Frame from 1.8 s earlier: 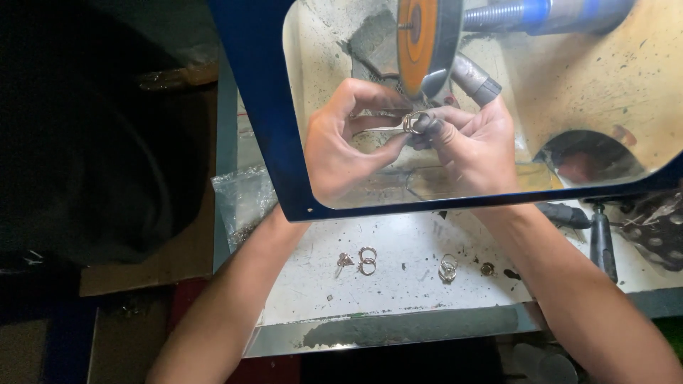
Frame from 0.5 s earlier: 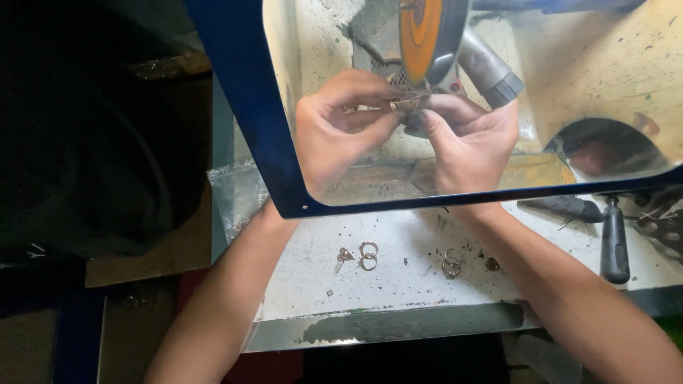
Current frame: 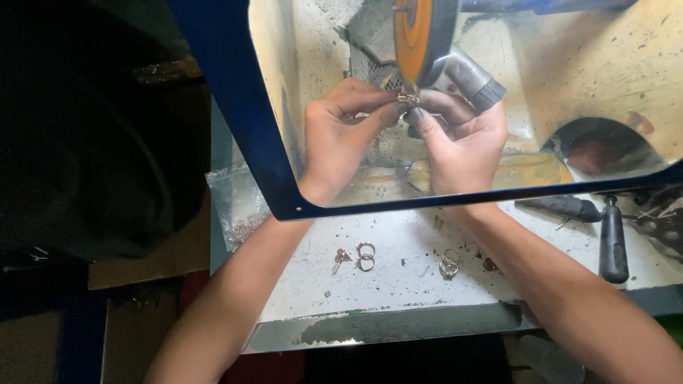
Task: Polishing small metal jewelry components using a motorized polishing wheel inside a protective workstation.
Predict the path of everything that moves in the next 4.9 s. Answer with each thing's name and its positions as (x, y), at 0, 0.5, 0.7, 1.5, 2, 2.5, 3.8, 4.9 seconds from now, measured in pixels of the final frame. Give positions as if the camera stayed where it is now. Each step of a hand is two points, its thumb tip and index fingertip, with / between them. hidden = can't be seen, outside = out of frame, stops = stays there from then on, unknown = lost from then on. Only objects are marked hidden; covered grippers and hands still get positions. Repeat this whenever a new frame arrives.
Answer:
gray tubular holder tool: (473, 79) (475, 69) (479, 71) (473, 67) (470, 61) (469, 55) (473, 63) (476, 71)
left hand: (400, 104)/(395, 89) (399, 95)/(392, 83) (394, 104)/(387, 80) (403, 101)/(395, 85) (403, 98)/(399, 92) (409, 94)/(402, 84) (402, 103)/(385, 71) (404, 109)/(385, 70)
right hand: (410, 105)/(452, 69) (407, 92)/(457, 52) (405, 98)/(472, 54) (408, 99)/(449, 61) (407, 93)/(452, 48) (411, 89)/(445, 58) (399, 93)/(447, 57) (408, 103)/(451, 67)

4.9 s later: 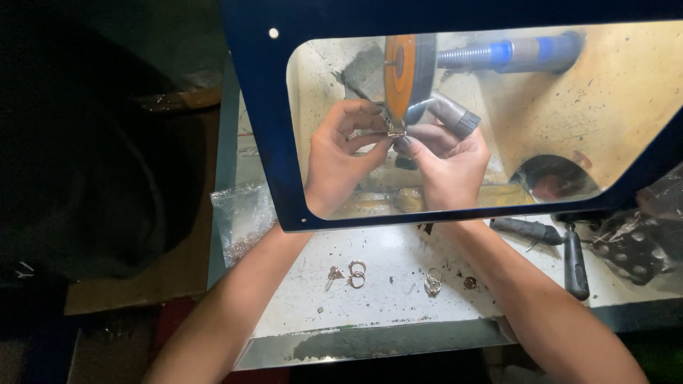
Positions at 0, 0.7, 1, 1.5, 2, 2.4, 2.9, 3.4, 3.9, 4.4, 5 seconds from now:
bunch of small metal rings: (396, 130) (400, 133) (396, 133) (393, 145) (394, 146) (400, 134) stops
gray tubular holder tool: (452, 114) (458, 115) (455, 114) (462, 116) (459, 117) (463, 105) (457, 105) (455, 107) (452, 114) (448, 118) (447, 117)
left hand: (395, 142)/(379, 110) (396, 146)/(384, 96) (392, 145)/(381, 98) (391, 154)/(373, 114) (394, 143)/(396, 130) (392, 145)/(394, 135) (388, 143)/(388, 133) stops
right hand: (397, 137)/(433, 110) (395, 136)/(433, 110) (397, 136)/(437, 109) (387, 155)/(433, 128) (391, 154)/(423, 127) (402, 140)/(445, 110) (398, 145)/(436, 110) (402, 141)/(438, 112) (406, 139)/(437, 119) (404, 136)/(432, 119) (405, 134)/(430, 118)

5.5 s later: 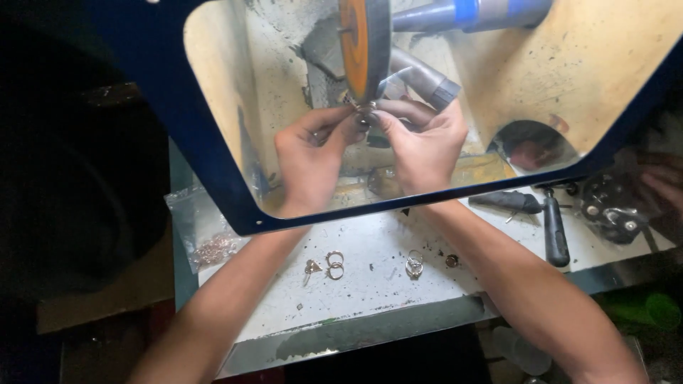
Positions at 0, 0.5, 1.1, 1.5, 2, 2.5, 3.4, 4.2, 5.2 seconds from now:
bunch of small metal rings: (364, 110) (368, 130) (363, 107) (356, 114) (358, 115) (355, 102) (353, 98) (360, 111) (352, 95)
gray tubular holder tool: (424, 79) (440, 107) (419, 82) (420, 90) (425, 78) (419, 78) (410, 90) (416, 82) (411, 86)
left hand: (359, 118)/(354, 105) (361, 135)/(360, 127) (355, 111)/(356, 100) (363, 130)/(351, 102) (359, 128)/(346, 95) (357, 110)/(350, 97) (346, 98)/(352, 93) (357, 125)/(347, 101) (365, 101)/(361, 88)
right hand: (371, 110)/(408, 78) (358, 121)/(416, 88) (360, 104)/(400, 68) (361, 122)/(399, 89) (361, 118)/(404, 66) (358, 105)/(401, 67) (357, 106)/(388, 77) (371, 109)/(394, 76) (358, 102)/(390, 73)

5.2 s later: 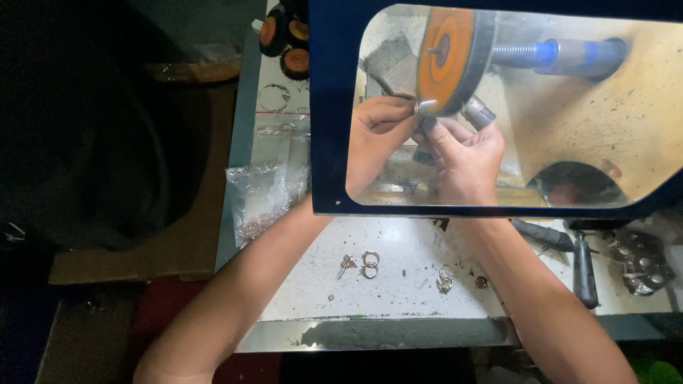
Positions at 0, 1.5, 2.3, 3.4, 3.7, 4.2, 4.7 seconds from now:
bunch of small metal rings: (419, 111) (419, 120) (424, 121) (428, 120) (424, 119) (427, 127) (420, 118)
gray tubular holder tool: (476, 112) (466, 120) (457, 122) (485, 105) (483, 106) (455, 126) (469, 111)
left hand: (433, 118)/(430, 106) (419, 129)/(421, 112) (430, 126)/(425, 113) (422, 123)/(422, 111) (420, 126)/(415, 108) (428, 127)/(427, 117) (417, 118)/(418, 114)
right hand: (426, 118)/(455, 97) (424, 117)/(443, 103) (430, 118)/(434, 103) (422, 119)/(466, 92) (417, 120)/(463, 92) (422, 132)/(432, 116) (420, 116)/(440, 107)

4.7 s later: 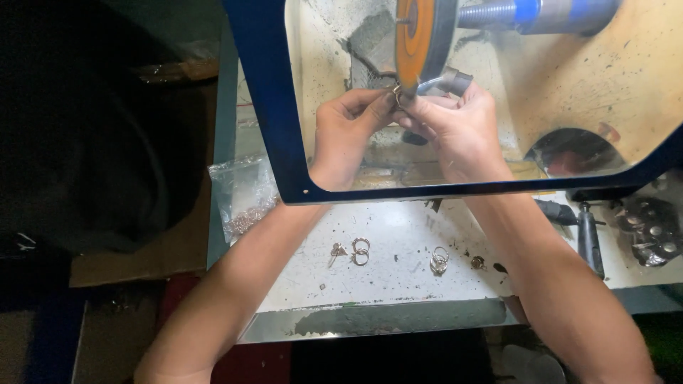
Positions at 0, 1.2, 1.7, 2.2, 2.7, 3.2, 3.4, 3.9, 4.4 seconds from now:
bunch of small metal rings: (400, 95) (400, 86) (393, 97) (414, 100) (404, 91) (408, 107) (407, 108) (411, 99) (404, 89)
gray tubular holder tool: (450, 82) (459, 83) (471, 77) (477, 80) (475, 74) (485, 75) (480, 77) stops
left hand: (396, 96)/(398, 92) (405, 95)/(402, 78) (392, 106)/(394, 85) (405, 104)/(396, 83) (407, 98)/(395, 77) (399, 106)/(401, 90) stops
right hand: (397, 93)/(421, 81) (407, 95)/(435, 68) (397, 109)/(452, 60) (410, 102)/(457, 68) (408, 100)/(452, 68) (407, 117)/(456, 86) (408, 113)/(455, 87) (409, 98)/(462, 66) (409, 96)/(457, 67)

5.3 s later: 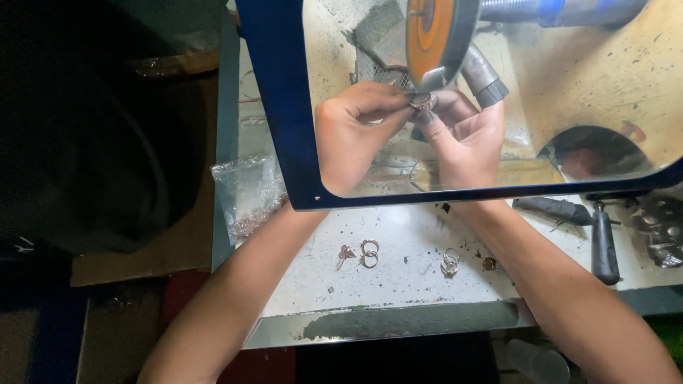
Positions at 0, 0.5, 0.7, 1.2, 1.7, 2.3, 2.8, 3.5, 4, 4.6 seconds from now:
bunch of small metal rings: (423, 103) (419, 94) (417, 94) (418, 91) (405, 153) (362, 237) stops
gray tubular holder tool: (482, 77) (475, 78) (471, 78) (480, 92) (432, 116) (414, 215) (599, 281) (534, 227) (512, 226) hidden
green polishing compound block: (419, 133) (419, 133) (419, 133) (419, 133) (419, 133) (419, 133) (419, 133) (419, 133) (419, 133) (414, 113)
left hand: (415, 109)/(411, 96) (419, 99)/(414, 91) (414, 99)/(414, 91) (418, 97)/(414, 94) (361, 86)/(380, 91) (299, 114)/(320, 105) (350, 86)/(377, 76) (364, 82)/(386, 99) (363, 86)/(389, 96) (367, 77)/(375, 76)
right hand: (415, 103)/(462, 56) (426, 100)/(456, 65) (420, 103)/(450, 66) (424, 103)/(456, 70) (397, 170)/(411, 112) (412, 234)/(410, 229) (571, 283)/(585, 284) (532, 235)/(560, 228) (512, 258)/(523, 206) (414, 130)/(423, 98)

